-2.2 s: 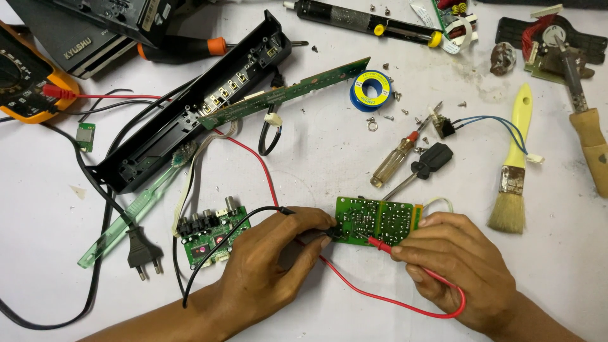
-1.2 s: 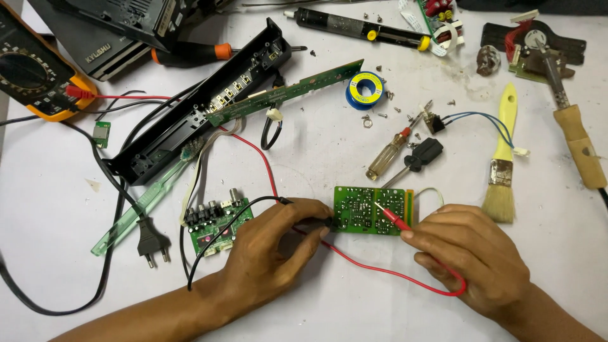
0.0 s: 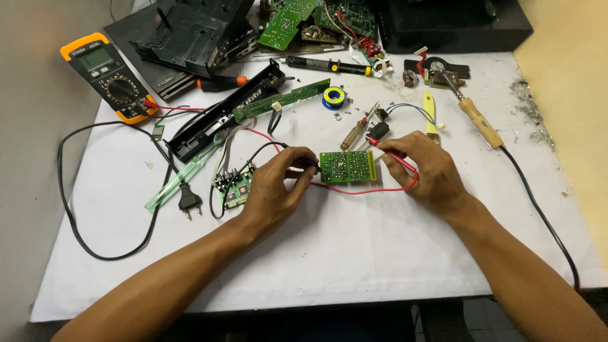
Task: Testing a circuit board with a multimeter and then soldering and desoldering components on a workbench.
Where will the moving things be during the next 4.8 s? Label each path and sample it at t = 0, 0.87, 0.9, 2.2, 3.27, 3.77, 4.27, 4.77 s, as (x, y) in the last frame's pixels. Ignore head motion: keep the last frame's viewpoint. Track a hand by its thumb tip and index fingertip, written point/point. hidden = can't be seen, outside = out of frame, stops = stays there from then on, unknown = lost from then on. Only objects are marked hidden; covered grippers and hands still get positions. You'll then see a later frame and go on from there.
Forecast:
red multimeter probe: (390, 155) (382, 178) (382, 177) (343, 225) stops
black multimeter probe: (302, 161) (304, 154) (304, 154) (293, 150) (294, 143) stops
soldering iron with wooden handle: (465, 104) (465, 104) (465, 104) (465, 104) hidden (426, 174) (408, 168) (406, 166)
left hand: (313, 170)/(315, 162) (313, 164)/(315, 155) (313, 165)/(316, 156) (308, 171)/(316, 164) (329, 178)/(319, 144) stops
right hand: (385, 157)/(382, 145) (376, 183)/(372, 172) (376, 183)/(372, 172) (415, 161)/(411, 151) unknown

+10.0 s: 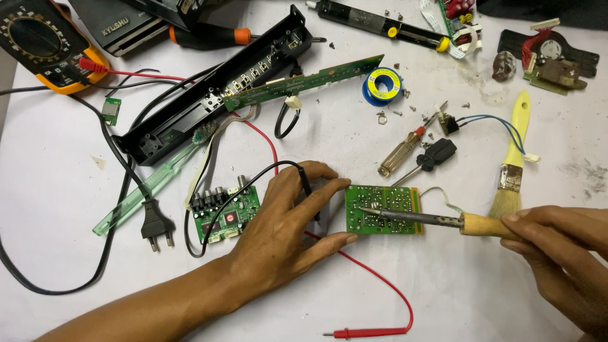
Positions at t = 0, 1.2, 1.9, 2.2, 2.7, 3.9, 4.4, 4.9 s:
soldering iron with wooden handle: (468, 224) outside (593, 113) (587, 108) (586, 105) (475, 218) (467, 221) (466, 221)
right hand: (508, 232)/(514, 220) outside outside outside outside (516, 223)/(518, 213) (505, 227)/(510, 214) (504, 226)/(508, 213)

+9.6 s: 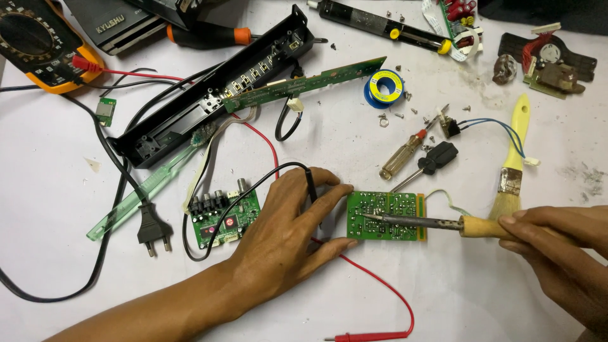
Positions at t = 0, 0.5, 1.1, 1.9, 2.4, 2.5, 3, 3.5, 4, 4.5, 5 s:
soldering iron with wooden handle: (467, 226) (465, 227) (472, 227) (520, 187) (558, 164) (568, 158) (584, 150) (563, 156) (547, 158) (536, 167) (474, 229)
black and yellow desoldering pump: (382, 27) (382, 27) (382, 27) (382, 27) (382, 27) (382, 27) (402, 25) outside (253, 33) (288, 30) (235, 155)
left hand: (356, 238)/(350, 187) (356, 238)/(350, 187) (352, 241)/(347, 184) (233, 138)/(234, 125) (295, 58)/(295, 24) (337, 54)/(336, 25) (388, 22)/(395, 7) unknown
right hand: (506, 234)/(510, 222) (504, 234)/(509, 222) (513, 238)/(512, 219) (565, 209)/(570, 184) unknown

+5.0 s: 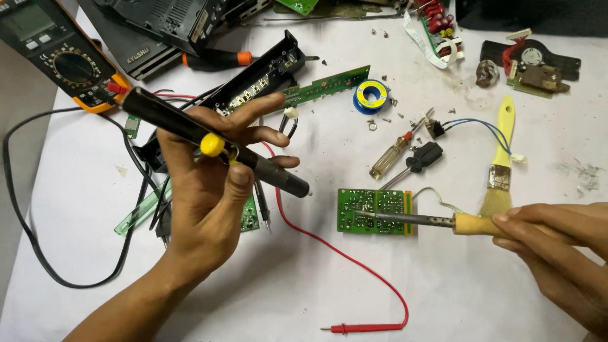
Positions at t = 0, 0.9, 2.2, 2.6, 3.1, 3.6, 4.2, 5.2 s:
soldering iron with wooden handle: (461, 223) (452, 228) (452, 228) (452, 230) (451, 228) (453, 234) (479, 235) (474, 237)
black and yellow desoldering pump: (226, 148) (250, 157) (281, 188) (285, 190) (290, 190) (283, 190) (193, 140) (303, 139)
left hand: (240, 164)/(226, 135) (266, 180)/(252, 137) (306, 218)/(291, 172) (310, 218)/(297, 174) (313, 218)/(303, 174) (313, 216)/(304, 185) (185, 153)/(182, 116) (304, 146)/(311, 177)
right hand: (503, 232)/(502, 219) (494, 239)/(489, 223) (493, 240)/(490, 221) (493, 241)/(489, 223) (493, 238)/(488, 222) (497, 245)/(492, 229) (527, 251)/(524, 227) (521, 255)/(515, 230)

